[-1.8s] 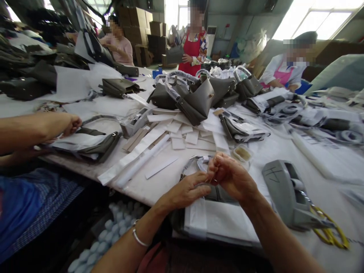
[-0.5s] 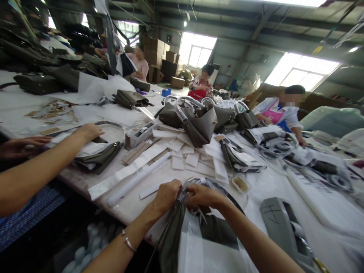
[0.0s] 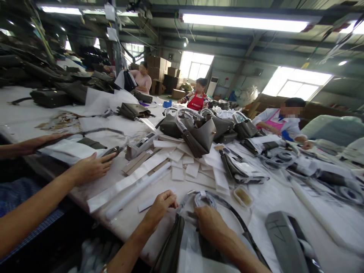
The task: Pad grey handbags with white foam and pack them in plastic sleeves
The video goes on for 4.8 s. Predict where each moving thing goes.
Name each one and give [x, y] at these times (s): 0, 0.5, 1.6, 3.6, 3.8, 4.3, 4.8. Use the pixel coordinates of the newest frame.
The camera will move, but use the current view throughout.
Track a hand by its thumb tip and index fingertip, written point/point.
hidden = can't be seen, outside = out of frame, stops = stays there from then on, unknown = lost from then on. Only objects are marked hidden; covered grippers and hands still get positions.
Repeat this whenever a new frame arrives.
foam-wrapped grey handbag: [202, 249] [203, 247] [201, 242] outside outside [346, 194] [273, 171]
left hand: [177, 196]/[175, 205] [181, 196]/[181, 197] [181, 201]/[178, 203] unknown
right hand: [202, 220]/[196, 222] [184, 202]/[185, 207] [180, 199]/[182, 203] outside outside [346, 210]/[354, 212] [264, 161]/[267, 163]

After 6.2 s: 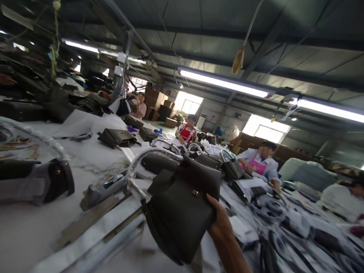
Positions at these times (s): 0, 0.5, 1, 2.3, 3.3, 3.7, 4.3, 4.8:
grey handbag with gold clasp: [182, 209] outside outside outside outside outside outside outside
right hand: [205, 196]/[202, 193] outside outside outside outside outside outside outside

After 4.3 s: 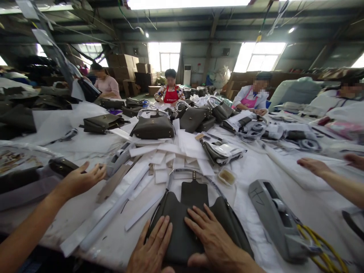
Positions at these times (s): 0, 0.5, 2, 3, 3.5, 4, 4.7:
grey handbag with gold clasp: [191, 227] [194, 228] [201, 235] [203, 231] [199, 228] [195, 226] [195, 223]
thin white foam sheet: [191, 143] [191, 143] [192, 201] [182, 199] [207, 236] [200, 227] [197, 223]
left hand: [175, 265]/[173, 227] [178, 200]/[180, 194] [165, 239]/[167, 229] [187, 236]/[188, 241] [190, 250]/[197, 248] [197, 261]/[205, 238] [199, 268]/[203, 241]
right hand: [191, 266]/[183, 219] [195, 252]/[195, 213] [198, 243]/[196, 216] [196, 246]/[197, 213] unknown

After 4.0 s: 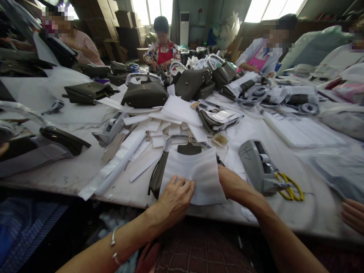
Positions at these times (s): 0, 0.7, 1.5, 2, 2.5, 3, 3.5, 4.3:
thin white foam sheet: [192, 177] [189, 175] [190, 176] [193, 178] [192, 179] [192, 179] [192, 179] [190, 184]
left hand: [189, 197]/[195, 183] [190, 202]/[194, 186] [191, 193]/[190, 184] [190, 180]/[189, 182] [186, 167]/[186, 166] [187, 162]/[184, 163] [188, 162]/[184, 164] [175, 166]/[183, 165]

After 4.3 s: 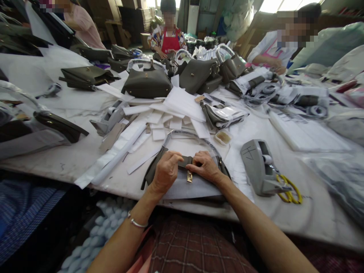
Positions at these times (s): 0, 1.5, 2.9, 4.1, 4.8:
left hand: [175, 161]/[183, 161] [191, 199]/[196, 183] [186, 194]/[194, 188] [191, 197]/[195, 184] [169, 182]/[180, 173]
right hand: [185, 166]/[196, 169] [196, 183]/[195, 184] [188, 181]/[189, 180] [203, 187]/[191, 176] [205, 188]/[189, 173]

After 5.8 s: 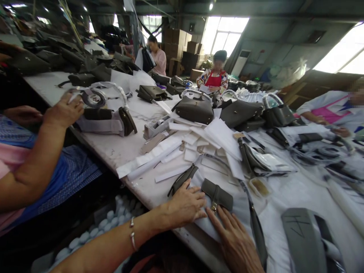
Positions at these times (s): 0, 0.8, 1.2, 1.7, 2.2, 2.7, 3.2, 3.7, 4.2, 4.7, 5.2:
left hand: [208, 217]/[207, 204] [123, 220]/[127, 216] [127, 226]/[126, 222] [119, 233]/[123, 226] [148, 169]/[149, 161] [142, 194]/[147, 188] [196, 222]/[199, 221] [208, 222]/[220, 212] [211, 233]/[221, 220] [214, 238]/[224, 227] [212, 237]/[223, 227]
right hand: [230, 235]/[208, 210] [227, 235]/[210, 212] [229, 237]/[209, 210] [231, 238]/[209, 210] [231, 238]/[209, 209] [218, 225]/[209, 206] [218, 243]/[210, 206] [228, 230]/[216, 209] [233, 241]/[222, 221] [233, 209]/[231, 197] [260, 181]/[252, 173]

